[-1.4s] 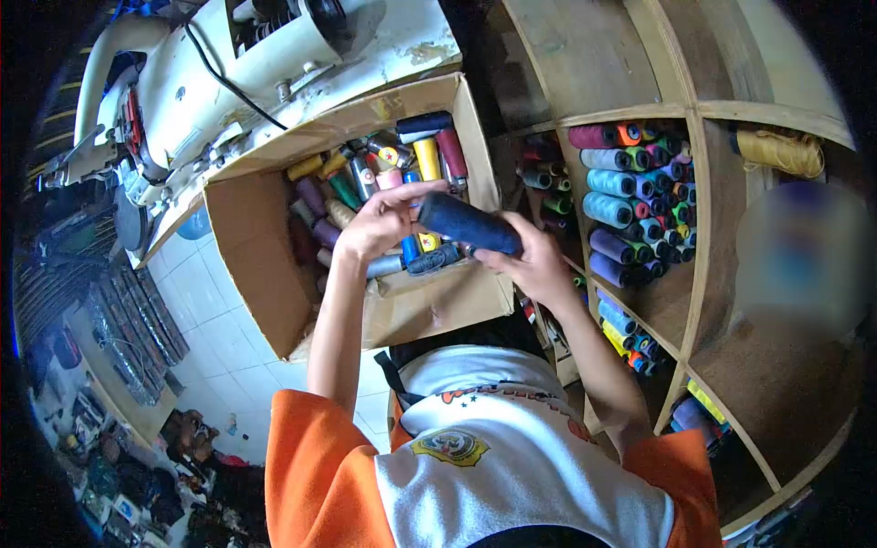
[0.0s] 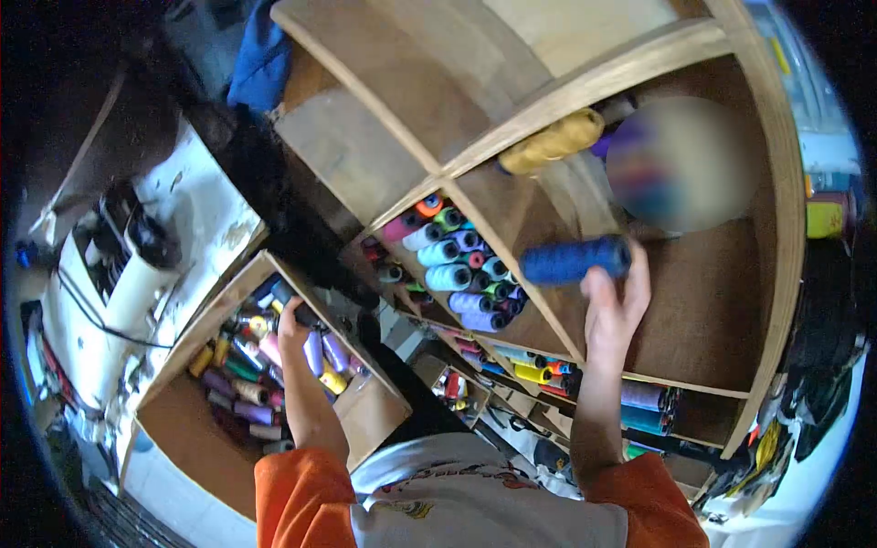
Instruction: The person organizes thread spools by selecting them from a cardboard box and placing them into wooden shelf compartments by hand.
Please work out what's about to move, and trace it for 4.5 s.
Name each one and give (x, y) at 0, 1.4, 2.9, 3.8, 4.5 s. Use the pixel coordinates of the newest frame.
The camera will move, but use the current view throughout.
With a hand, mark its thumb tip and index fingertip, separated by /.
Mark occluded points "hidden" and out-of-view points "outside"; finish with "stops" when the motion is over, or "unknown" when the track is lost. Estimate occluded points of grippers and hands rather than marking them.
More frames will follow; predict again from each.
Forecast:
navy blue thread spool: (575, 260) (517, 159) stops
maroon thread spool: hidden (553, 389) (710, 208) hidden hidden
dark spool with blue core: hidden (407, 418) (529, 388) (615, 129) (617, 143)
left hand: (304, 301)/(305, 296) (443, 449)/(436, 377) (515, 412)/(501, 337) (267, 427)/(255, 425) (285, 427)/(278, 427)
right hand: (588, 270)/(608, 236) (527, 402)/(530, 339) (535, 394)/(558, 356) (587, 132)/(606, 141) (606, 246)/(631, 224)

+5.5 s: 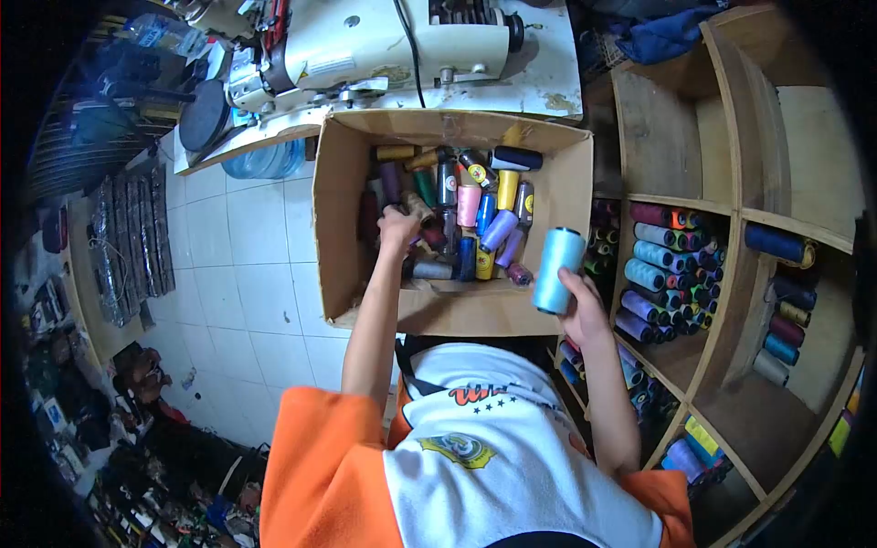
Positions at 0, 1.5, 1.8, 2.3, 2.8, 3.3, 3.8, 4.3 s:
light blue thread spool: (558, 270) (801, 316) (792, 275) stops
tan thread spool: (417, 207) (582, 268) (559, 264) (618, 276) (774, 348) (789, 311) stops
lavender thread spool: hidden (604, 307) (584, 298) (637, 313) (648, 302) (618, 290) (723, 316) (784, 336)
left hand: (422, 212)/(410, 216) (589, 310)/(608, 269) (567, 302)/(583, 260) (632, 329)/(635, 251) (662, 312)/(660, 265) (629, 297)/(625, 253) (716, 344)/(738, 283) (697, 319)/(717, 247)
right hand: (564, 270)/(549, 263) (809, 325)/(821, 330) (803, 277)/(815, 285) (742, 319)/(741, 305) (784, 358)/(783, 351) (794, 308)/(796, 319) (719, 352)/(736, 325) (779, 320)/(780, 332)

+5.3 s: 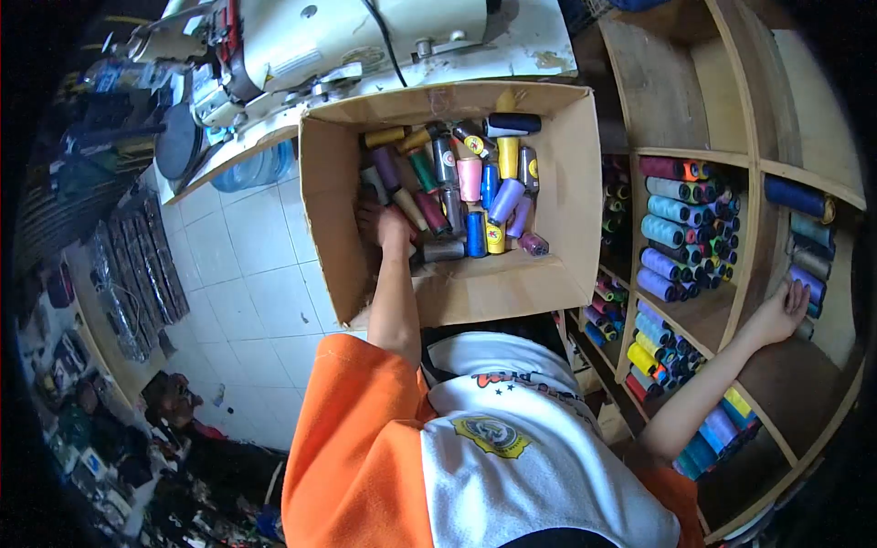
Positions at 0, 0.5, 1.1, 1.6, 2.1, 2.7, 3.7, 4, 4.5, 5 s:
maroon thread spool: hidden (541, 231) (672, 314) (711, 331) (768, 362) (798, 309) stops
maroon thread spool: (432, 212) (432, 212) (433, 201) (433, 207) (422, 214) (530, 212) (690, 296) (652, 270) (630, 254) (609, 262)
pale green thread spool: (410, 210) (410, 210) hidden hidden (460, 197) (585, 196) (802, 332) (821, 297) (811, 249) (803, 235)
left hand: (392, 211)/(381, 211) (519, 258)/(518, 225) (440, 201)/(427, 205) (439, 189)/(443, 194) (445, 200)/(451, 185) (558, 216)/(566, 180) (702, 315)/(730, 261) (673, 282)/(692, 232) (651, 261)/(664, 212) (630, 265)/(640, 217)
right hand: (789, 277)/(804, 283) (554, 243)/(554, 234) (684, 311)/(686, 300) (727, 337)/(728, 325) (776, 369)/(777, 363) (804, 306)/(803, 323) (802, 336)/(800, 326) (831, 305)/(825, 299) (798, 258)/(795, 239) (792, 248)/(788, 235)

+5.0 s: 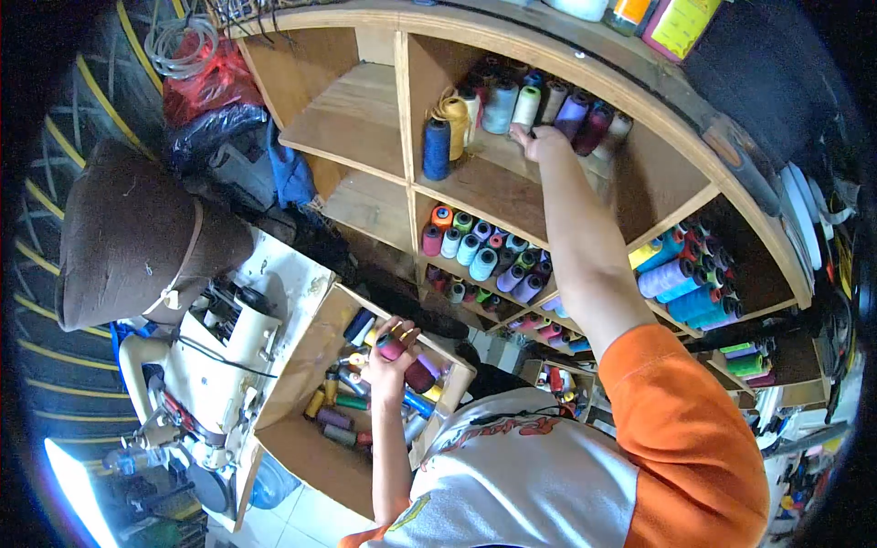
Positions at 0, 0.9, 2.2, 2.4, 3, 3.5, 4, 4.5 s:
maroon thread spool: (406, 362) (554, 147) (545, 122) stops
white thread spool: (366, 442) (366, 442) (366, 442) (366, 442) (368, 402) (448, 348) (602, 152) (603, 141)
red thread spool: (361, 435) (361, 435) (361, 435) (366, 430) (392, 400) (456, 388) (411, 385) (343, 336)
left hand: (417, 348)/(397, 319) (452, 253)/(374, 221) (384, 442)/(384, 432) (382, 451)/(377, 435) (385, 415)/(393, 393) (415, 374)/(460, 359) (406, 383)/(413, 358) (350, 338)/(346, 311)
right hand: (535, 127)/(526, 127) (537, 161)/(545, 154) (505, 225)/(516, 207) (497, 223)/(507, 204) (409, 398)/(379, 375) (475, 345)/(460, 326) (589, 158)/(602, 157) (572, 154)/(580, 156)

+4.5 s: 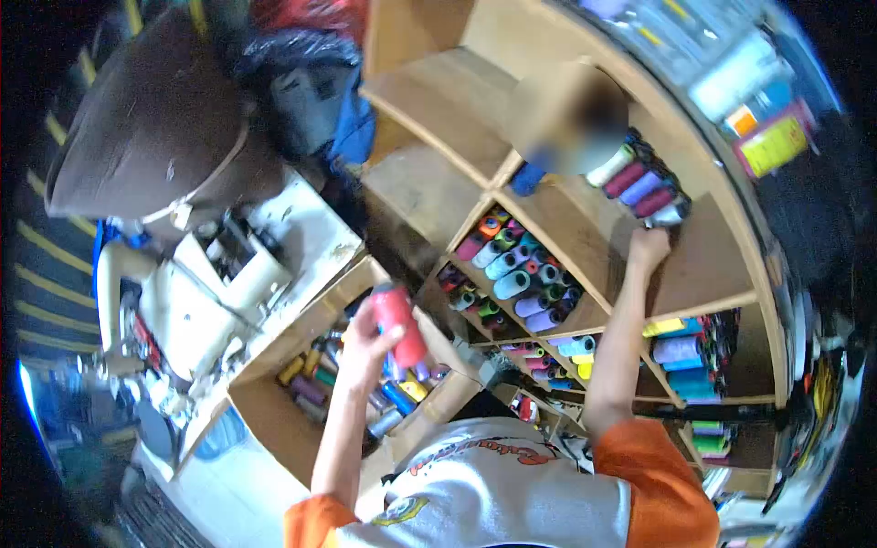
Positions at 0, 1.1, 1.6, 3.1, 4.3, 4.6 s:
red thread spool: (399, 325) (512, 76) (567, 89) (562, 96) stops
wrapped lavender thread spool: hidden hidden hidden (460, 366) (527, 318) (510, 312)
dark grey spool with white label: (340, 358) (340, 358) (340, 358) (340, 358) (350, 327) (361, 323)
left hand: (404, 328)/(396, 296) (506, 101)/(497, 84) (560, 103)/(558, 86) (422, 358)/(400, 324) (335, 320)/(339, 322) (351, 313)/(353, 315)
right hand: (638, 217)/(643, 221) (512, 220)/(517, 228) (520, 232)/(518, 231) (433, 355)/(410, 315) (479, 329)/(478, 307) (480, 288)/(454, 293)

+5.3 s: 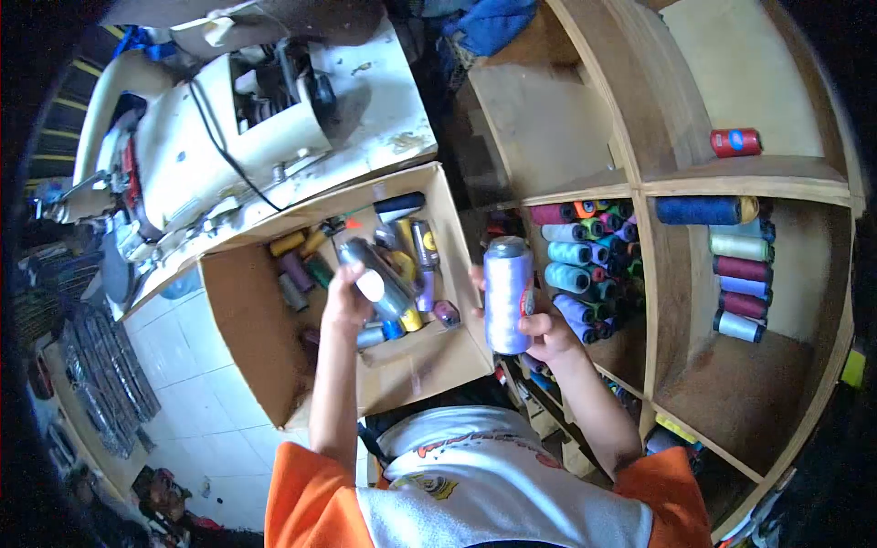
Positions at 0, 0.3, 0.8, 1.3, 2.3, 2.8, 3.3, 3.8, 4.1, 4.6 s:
wrapped lavender thread spool: (508, 295) (507, 319) (639, 292) hidden hidden (643, 297) (668, 262) (682, 243) (669, 254) (652, 267)
dark grey spool with white label: (374, 279) (440, 316) (678, 54) (745, 104) (746, 112) (733, 107) stops
dark purple spool with yellow label: (396, 255) (511, 272) (619, 239) hidden hidden (655, 208) (664, 203) (662, 174) (717, 41) (723, 84)
left hand: (357, 262)/(375, 250) (429, 309)/(454, 273) (688, 62)/(654, 18) (740, 116)/(746, 92) (739, 134)/(766, 133) (724, 110)/(727, 97) (686, 25)/(677, 19) (624, 235)/(614, 176) (712, 75)/(706, 35) (706, 94)/(718, 70)
right hand: (522, 329)/(484, 276) (529, 363)/(486, 269) (662, 334)/(621, 262) unknown

